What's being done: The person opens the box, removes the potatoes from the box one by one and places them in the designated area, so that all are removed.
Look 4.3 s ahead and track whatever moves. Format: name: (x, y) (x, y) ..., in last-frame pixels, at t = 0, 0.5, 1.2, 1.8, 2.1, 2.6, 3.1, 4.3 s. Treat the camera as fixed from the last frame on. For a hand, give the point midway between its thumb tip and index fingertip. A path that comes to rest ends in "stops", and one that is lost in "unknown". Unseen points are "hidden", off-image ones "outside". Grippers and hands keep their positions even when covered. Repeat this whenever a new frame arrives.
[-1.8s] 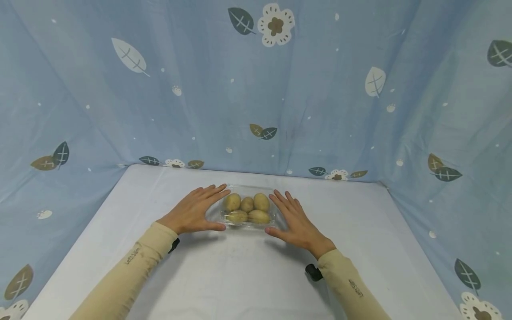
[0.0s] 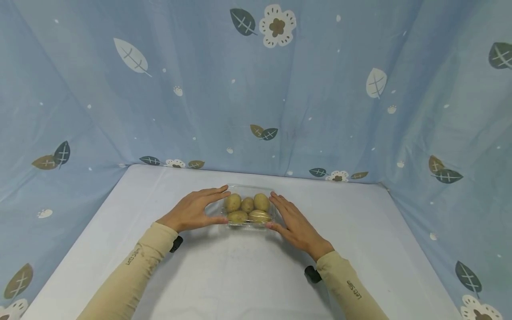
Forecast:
left hand: (227, 208) (227, 205) (228, 204) (227, 205) (226, 204) (227, 203) (226, 202) (220, 183)
right hand: (267, 212) (268, 210) (266, 212) (265, 211) (265, 210) (267, 208) (267, 208) (282, 188)

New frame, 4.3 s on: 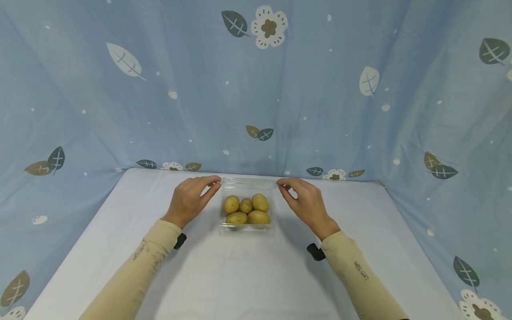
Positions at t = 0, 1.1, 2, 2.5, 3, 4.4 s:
left hand: (216, 184) (221, 175) (220, 177) (219, 178) (216, 178) (224, 210)
right hand: (278, 188) (275, 165) (271, 175) (270, 179) (271, 179) (275, 180)

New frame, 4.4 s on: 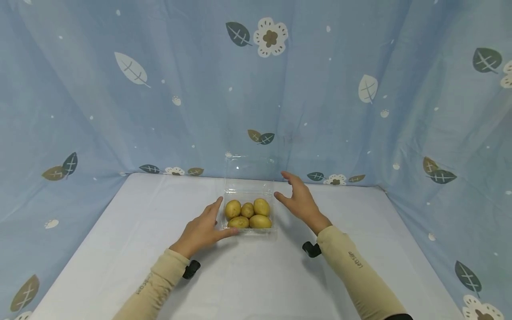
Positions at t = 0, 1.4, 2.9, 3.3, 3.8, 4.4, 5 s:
right hand: (277, 184) (253, 204) (249, 199) (249, 205) (248, 206) (250, 205) (256, 202)

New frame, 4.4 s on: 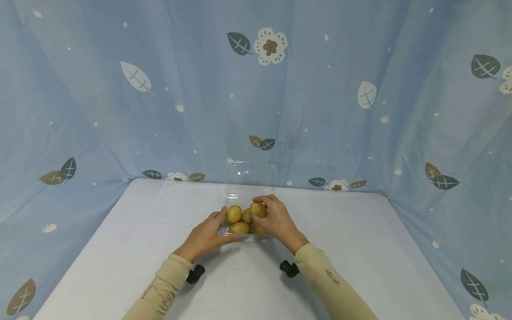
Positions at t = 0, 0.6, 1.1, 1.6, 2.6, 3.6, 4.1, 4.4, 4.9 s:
round yellow potato: (258, 210) (265, 208) (278, 205) (288, 208) (297, 211) (291, 213) stops
right hand: (250, 210) (257, 207) (271, 203) (282, 206) (291, 211) (291, 214) (291, 213) (291, 213) (293, 209)

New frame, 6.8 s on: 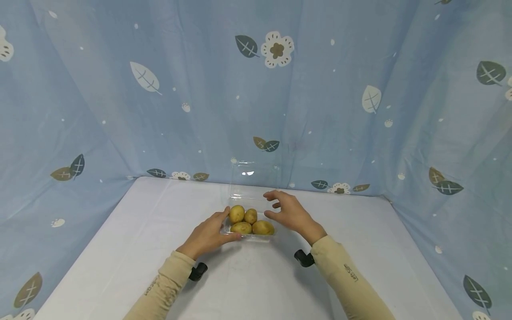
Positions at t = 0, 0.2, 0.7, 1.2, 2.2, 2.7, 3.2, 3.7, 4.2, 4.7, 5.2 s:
oblong yellow potato: (263, 228) (263, 228) (263, 228) (262, 227) (262, 227) (262, 227) (261, 223) (263, 220) (264, 219) (269, 214) (278, 212)
right hand: (262, 207) (260, 210) (255, 224) (254, 229) (254, 231) (254, 231) (255, 229) (256, 225) (259, 225) (262, 219) (270, 216)

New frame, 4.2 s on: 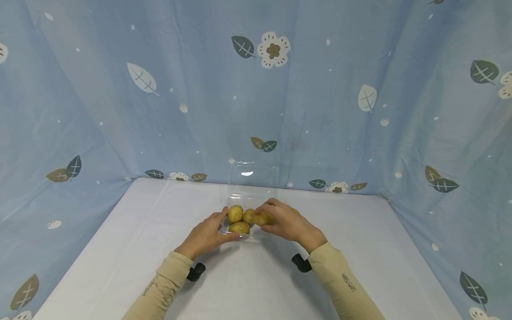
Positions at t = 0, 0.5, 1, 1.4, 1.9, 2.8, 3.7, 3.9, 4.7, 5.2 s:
oblong yellow potato: (262, 219) (267, 213) (276, 211) (284, 206) (293, 214) (293, 227) (291, 231) stops
right hand: (257, 224) (260, 219) (268, 216) (277, 209) (286, 216) (288, 230) (287, 233) (288, 232) (287, 222) (281, 217)

